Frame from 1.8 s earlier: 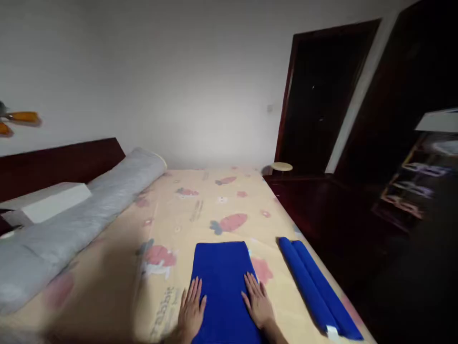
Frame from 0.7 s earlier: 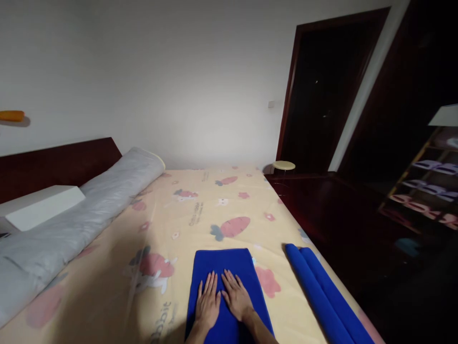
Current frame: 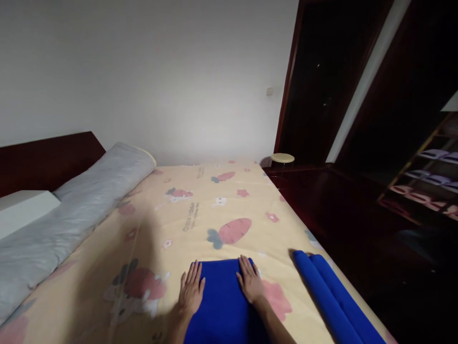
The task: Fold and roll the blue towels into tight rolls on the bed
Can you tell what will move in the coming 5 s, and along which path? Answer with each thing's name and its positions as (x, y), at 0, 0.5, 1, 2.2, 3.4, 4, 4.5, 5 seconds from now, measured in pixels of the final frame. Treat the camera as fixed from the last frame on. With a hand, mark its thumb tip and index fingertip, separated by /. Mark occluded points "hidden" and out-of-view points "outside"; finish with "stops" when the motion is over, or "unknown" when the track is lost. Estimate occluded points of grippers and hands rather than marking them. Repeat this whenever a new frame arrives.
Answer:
blue towel: (224, 310) (224, 310) (224, 310) (226, 299) stops
right hand: (233, 275)/(234, 259) (236, 281)/(237, 262) outside outside outside outside outside outside

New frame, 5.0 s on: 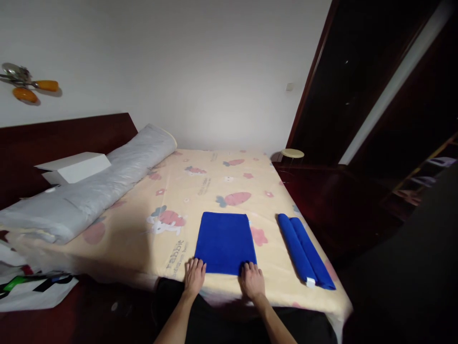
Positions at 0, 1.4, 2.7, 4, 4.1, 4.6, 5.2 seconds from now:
left hand: (203, 265)/(204, 263) (207, 292)/(216, 265) (193, 272)/(199, 266) (194, 259)/(194, 261) (195, 258)/(193, 260) (203, 258)/(201, 257) (208, 262)/(217, 259)
right hand: (245, 271)/(243, 269) (226, 288)/(224, 269) (258, 278)/(252, 272) (257, 265)/(256, 264) (257, 263)/(257, 261) (248, 262)/(249, 265) (236, 268)/(232, 261)

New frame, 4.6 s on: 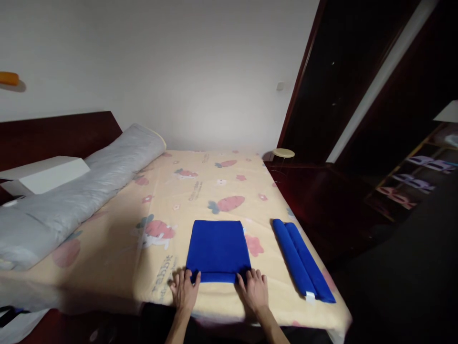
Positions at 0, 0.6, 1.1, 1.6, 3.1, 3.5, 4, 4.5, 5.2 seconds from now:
left hand: (194, 275)/(192, 274) (200, 279)/(209, 275) (201, 276)/(208, 267) (194, 277)/(202, 267) (202, 275)/(212, 260) (199, 271)/(199, 256) (200, 272)/(207, 254) (208, 267)/(218, 254) (186, 276)/(197, 270)
right hand: (243, 276)/(244, 279) (231, 283)/(225, 276) (231, 283)/(223, 269) (234, 280)/(233, 268) (229, 277)/(221, 260) (234, 273)/(236, 258) (230, 273)/(227, 255) (223, 276)/(216, 256) (239, 278)/(233, 268)

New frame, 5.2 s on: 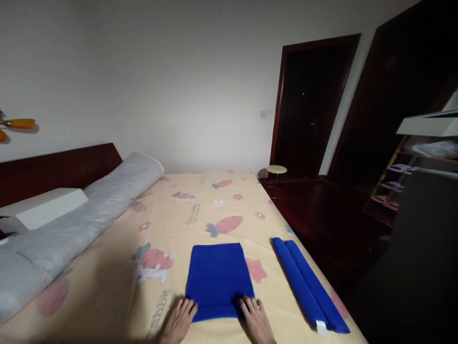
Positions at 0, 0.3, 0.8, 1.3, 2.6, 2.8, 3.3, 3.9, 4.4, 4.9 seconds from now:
left hand: (185, 315)/(197, 306) (190, 327)/(195, 314) (183, 331)/(192, 325) (184, 326)/(191, 323) (211, 316)/(215, 297) (200, 311)/(205, 293) (206, 302)/(201, 285) (199, 297)/(196, 280) (201, 301)/(213, 282) (198, 302)/(211, 285)
right hand: (245, 312)/(237, 300) (250, 320)/(243, 308) (254, 324)/(246, 319) (257, 321)/(251, 317) (233, 315)/(227, 297) (238, 310)/(236, 294) (234, 297)/(237, 283) (238, 291)/(241, 278) (223, 294)/(221, 281) (236, 288)/(239, 275)

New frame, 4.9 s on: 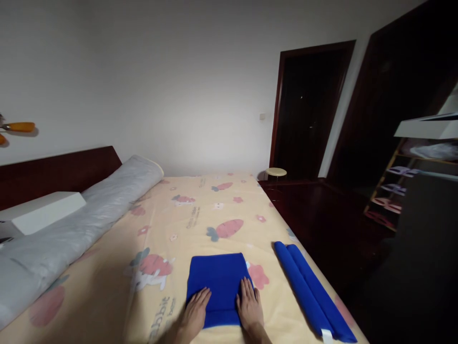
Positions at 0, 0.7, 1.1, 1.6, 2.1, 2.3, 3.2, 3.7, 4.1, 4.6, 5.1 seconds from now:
left hand: (198, 310)/(212, 292) (214, 301)/(217, 284) (196, 299)/(198, 283) (199, 336)/(210, 314) (193, 333)/(202, 325) (192, 327)/(200, 318) (211, 313)/(215, 301) (200, 314)/(202, 299) (204, 306)/(199, 292) (205, 300)/(206, 284) (207, 296)/(213, 281)
right hand: (238, 295)/(241, 281) (222, 301)/(219, 286) (239, 294)/(241, 281) (249, 329)/(241, 313) (251, 328)/(245, 324) (254, 327)/(244, 309) (229, 316)/(224, 301) (234, 307)/(234, 293) (236, 297)/(237, 286) (231, 294)/(229, 283) (227, 293)/(224, 280)

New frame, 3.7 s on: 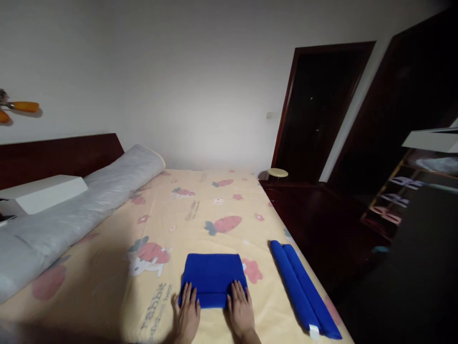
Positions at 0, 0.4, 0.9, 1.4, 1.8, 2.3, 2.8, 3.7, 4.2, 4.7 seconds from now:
blue towel: (213, 281) (213, 281) (214, 282) (214, 282) (214, 283) (213, 281) (215, 284) (214, 282) (213, 289) (213, 292)
left hand: (194, 301)/(197, 288) (198, 294)/(195, 281) (199, 289)/(201, 274) (201, 285)/(208, 272) (196, 288)/(201, 276) (189, 282)/(191, 268) (201, 277)/(202, 265) (181, 314)/(191, 298) (182, 313)/(191, 304) unknown
right hand: (227, 298)/(228, 285) (229, 289)/(231, 279) (225, 285)/(224, 275) (221, 284)/(219, 272) (232, 281)/(232, 269) (229, 278)/(232, 267) (226, 277)/(227, 266) (247, 313)/(239, 300) (246, 314)/(240, 305) (245, 301)/(239, 293)

